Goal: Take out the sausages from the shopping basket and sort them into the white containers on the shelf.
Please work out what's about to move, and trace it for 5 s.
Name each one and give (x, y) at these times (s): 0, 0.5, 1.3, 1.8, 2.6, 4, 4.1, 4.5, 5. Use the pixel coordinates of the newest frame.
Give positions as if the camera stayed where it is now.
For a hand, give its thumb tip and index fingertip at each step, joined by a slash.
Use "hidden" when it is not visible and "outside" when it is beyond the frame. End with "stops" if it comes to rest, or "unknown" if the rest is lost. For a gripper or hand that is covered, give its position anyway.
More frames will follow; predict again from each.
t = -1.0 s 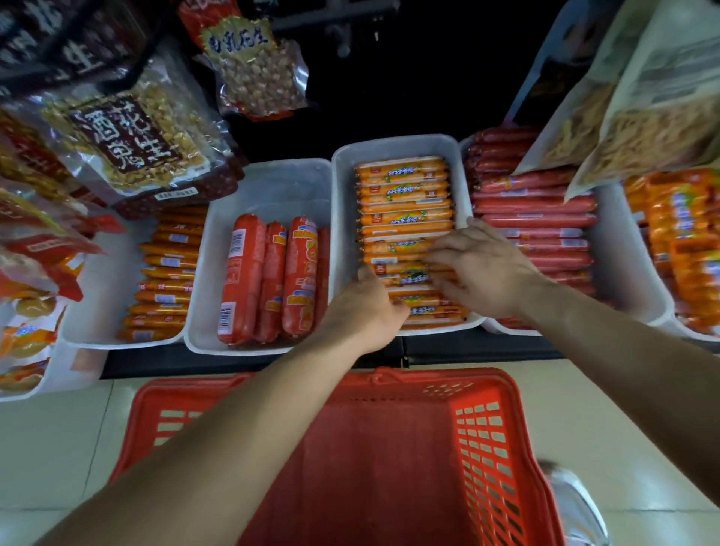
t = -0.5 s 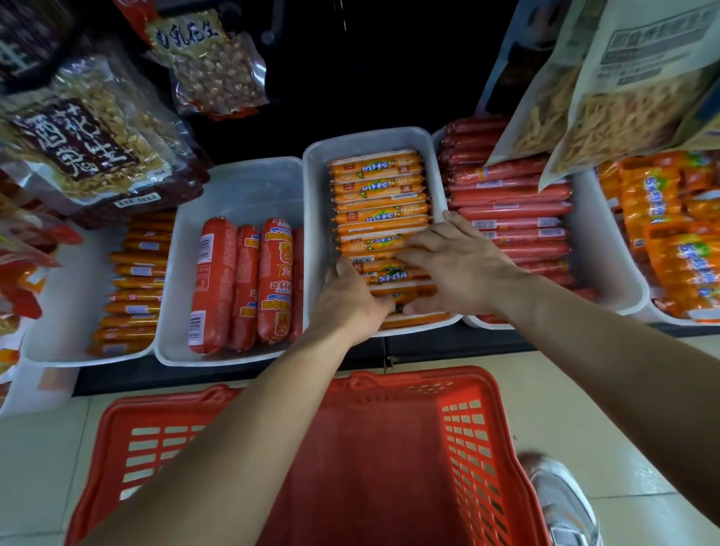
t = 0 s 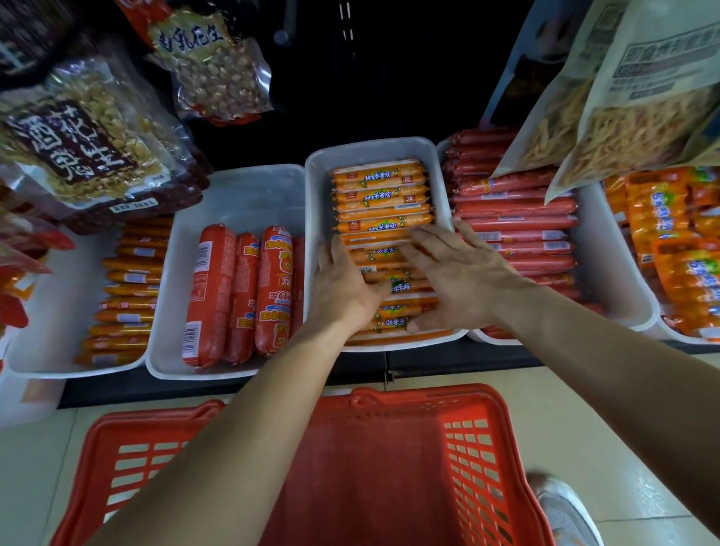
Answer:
large red sausage: (209, 296) (209, 296) (201, 298) (190, 299) (170, 297) (173, 309) (176, 307) (175, 303) (196, 326)
large red sausage: (243, 298) (243, 298) (243, 298) (219, 303) (159, 318) (159, 318) (159, 318) (180, 307) (210, 305)
large red sausage: (273, 290) (273, 290) (264, 294) (267, 279) (255, 298) (245, 302) (240, 303) (243, 300) (256, 298)
large red sausage: (298, 288) (298, 288) hidden hidden (276, 284) (271, 292) (268, 294) (272, 289) (292, 295)
bunch of thin orange sausages: (389, 284) (390, 282) (373, 273) stops
left hand: (399, 281)/(353, 233) (392, 266)/(367, 235) (196, 363)/(201, 301) (165, 352)/(156, 311) (166, 345)/(161, 294) (159, 349)/(163, 300) (173, 352)/(182, 310) (218, 337)/(224, 291) (233, 267)/(219, 221)
right hand: (405, 325)/(399, 237) (405, 318)/(394, 225) (254, 360)/(248, 286) (219, 361)/(207, 304) (230, 318)/(230, 287) (236, 337)/(221, 289) (229, 339)/(206, 282) (248, 331)/(233, 284) (238, 278)/(258, 220)

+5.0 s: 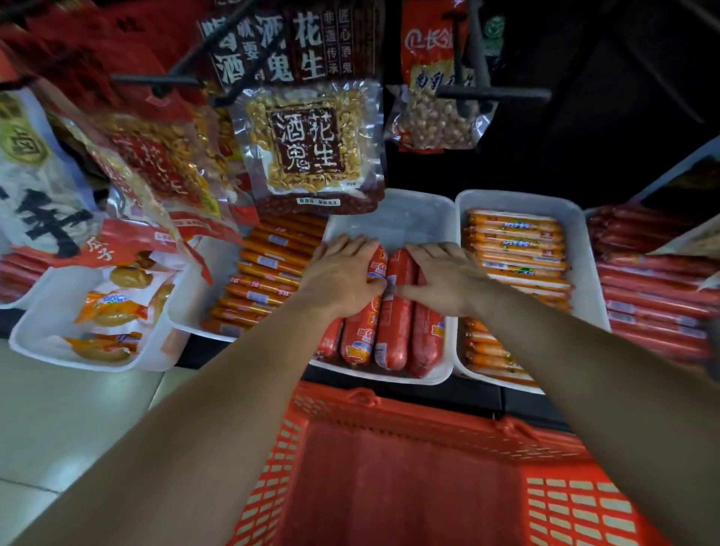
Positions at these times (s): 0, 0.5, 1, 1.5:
large red sausage: (332, 321) (333, 303) stops
left hand: (385, 276)/(376, 231) (378, 303)/(368, 246) (326, 367)/(324, 297) (326, 354)/(325, 289)
right hand: (391, 288)/(408, 238) (400, 296)/(413, 247) (432, 389)/(442, 307) (425, 380)/(439, 297)

